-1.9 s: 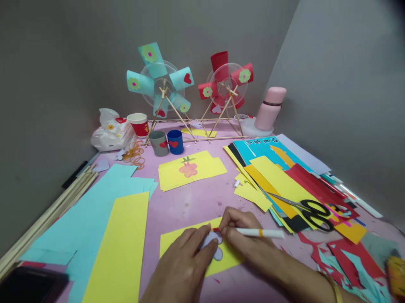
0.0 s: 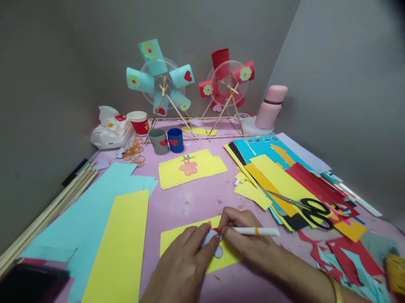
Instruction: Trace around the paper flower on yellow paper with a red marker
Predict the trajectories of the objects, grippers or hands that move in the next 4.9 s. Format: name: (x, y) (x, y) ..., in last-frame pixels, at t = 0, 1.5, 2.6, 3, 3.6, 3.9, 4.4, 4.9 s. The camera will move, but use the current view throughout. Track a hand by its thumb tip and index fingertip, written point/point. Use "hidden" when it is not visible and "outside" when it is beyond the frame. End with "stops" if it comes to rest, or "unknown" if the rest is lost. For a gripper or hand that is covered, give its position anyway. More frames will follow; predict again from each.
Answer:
white marker with red tip: (247, 231) (254, 230) (258, 234) (259, 236) (258, 238) (258, 239) (256, 239) (254, 241)
left hand: (197, 257)/(220, 235) (192, 257)/(218, 236) (195, 255)/(220, 236) (194, 255)/(219, 236) (198, 255)/(220, 234) (204, 253)/(222, 236) (210, 250)/(227, 234) (210, 250)/(227, 233)
right hand: (226, 231)/(224, 236) (233, 232)/(231, 237) (236, 236)/(235, 242) (237, 239)/(235, 243) (236, 241)/(234, 246) (236, 243)/(234, 248) (236, 244)/(232, 249) (233, 244)/(228, 250)

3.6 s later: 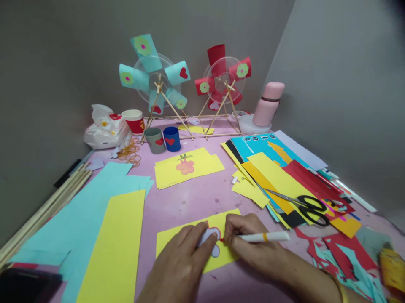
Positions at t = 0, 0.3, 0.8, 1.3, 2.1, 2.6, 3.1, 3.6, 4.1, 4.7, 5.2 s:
left hand: (194, 255)/(217, 233) (201, 253)/(219, 236) (207, 250)/(224, 233) (206, 250)/(224, 232) (206, 250)/(221, 240) (206, 250)/(221, 241) (206, 250)/(220, 243) (206, 249)/(221, 240) (207, 249)/(222, 238) (205, 249)/(217, 250) (203, 249)/(215, 252)
right hand: (233, 241)/(231, 246) (233, 242)/(231, 248) (232, 243)/(229, 248) (230, 244)/(225, 249) (227, 245)/(221, 251) (226, 247)/(219, 252) (228, 248)/(221, 255) stops

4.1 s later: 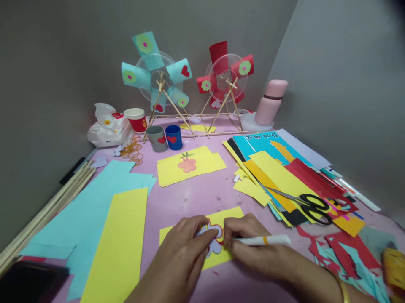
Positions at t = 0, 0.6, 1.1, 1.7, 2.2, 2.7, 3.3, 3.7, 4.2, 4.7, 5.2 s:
white marker with red tip: (255, 241) (256, 241) (256, 241) (257, 242) (258, 244) (259, 248) (254, 251) (252, 252) (262, 237) (256, 243) (256, 243)
left hand: (209, 245)/(224, 234) (207, 246)/(218, 247) (205, 246)/(217, 248) (205, 246)/(218, 248) (205, 245)/(218, 248) (207, 244)/(218, 247) (206, 244)/(217, 247) (205, 245)/(216, 249) (207, 246)/(219, 247) (206, 246)/(216, 250) (206, 246)/(217, 247)
right hand: (233, 245)/(226, 252) (234, 244)/(226, 251) (232, 244)/(225, 251) (235, 245)/(228, 252) (238, 250)/(230, 258) (235, 256)/(230, 263) (230, 257)/(226, 266) (230, 256)/(224, 263) (236, 241)/(233, 249) (233, 245)/(228, 251) (232, 244)/(227, 249)

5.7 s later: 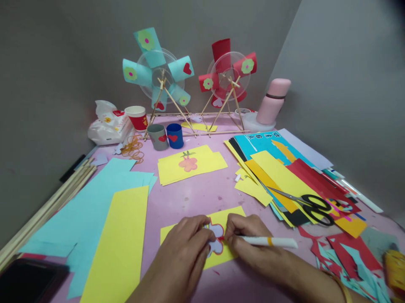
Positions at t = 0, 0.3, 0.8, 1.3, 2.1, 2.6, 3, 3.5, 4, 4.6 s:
white marker with red tip: (259, 241) (256, 242) (256, 241) (258, 238) (259, 233) (259, 232) (257, 232) (255, 232) (251, 231) (246, 233)
right hand: (235, 242)/(231, 248) (232, 243)/(228, 248) (234, 243)/(230, 249) (235, 240)/(234, 246) (237, 232)/(235, 239) (235, 228)/(233, 234) (233, 227)/(230, 234) (232, 228)/(229, 233) (230, 230)/(226, 234) (224, 230)/(220, 234)

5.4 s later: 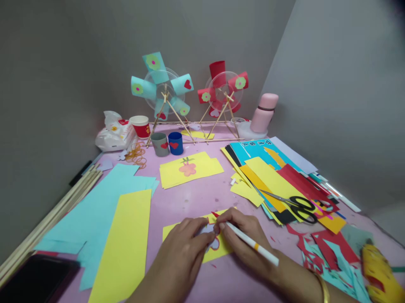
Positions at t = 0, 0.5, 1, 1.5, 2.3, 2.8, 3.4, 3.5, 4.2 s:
white marker with red tip: (244, 237) (251, 250) (251, 262) (251, 265) (251, 271) (253, 276) (254, 276) (254, 277) (250, 280)
right hand: (221, 225)/(217, 227) (229, 248)/(227, 254) (228, 256)/(225, 262) (227, 254)/(223, 262) (225, 256)/(223, 268) (225, 259)/(222, 273) (225, 259)/(224, 273) (224, 259)/(222, 274) (220, 261)/(217, 274)

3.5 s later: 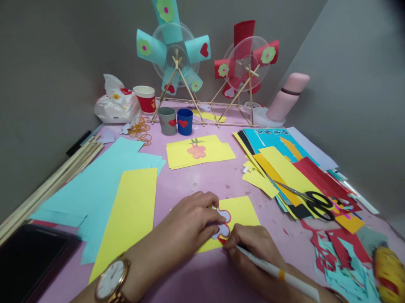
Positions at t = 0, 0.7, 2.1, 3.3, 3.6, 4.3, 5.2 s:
white marker with red tip: (268, 268) (263, 270) (273, 263) (270, 259) (268, 259) (265, 244) (238, 245)
left hand: (222, 227)/(229, 227) (222, 227)/(229, 228) (221, 228)/(229, 228) (222, 228)/(229, 230) (222, 228)/(229, 230) (216, 227)/(227, 232) (204, 222)/(211, 204)
right hand: (234, 246)/(232, 261) (229, 247)/(225, 259) (239, 243)/(238, 258) (237, 241)/(236, 253) (237, 241)/(234, 254) (237, 221)/(230, 221) (226, 223)/(219, 230)

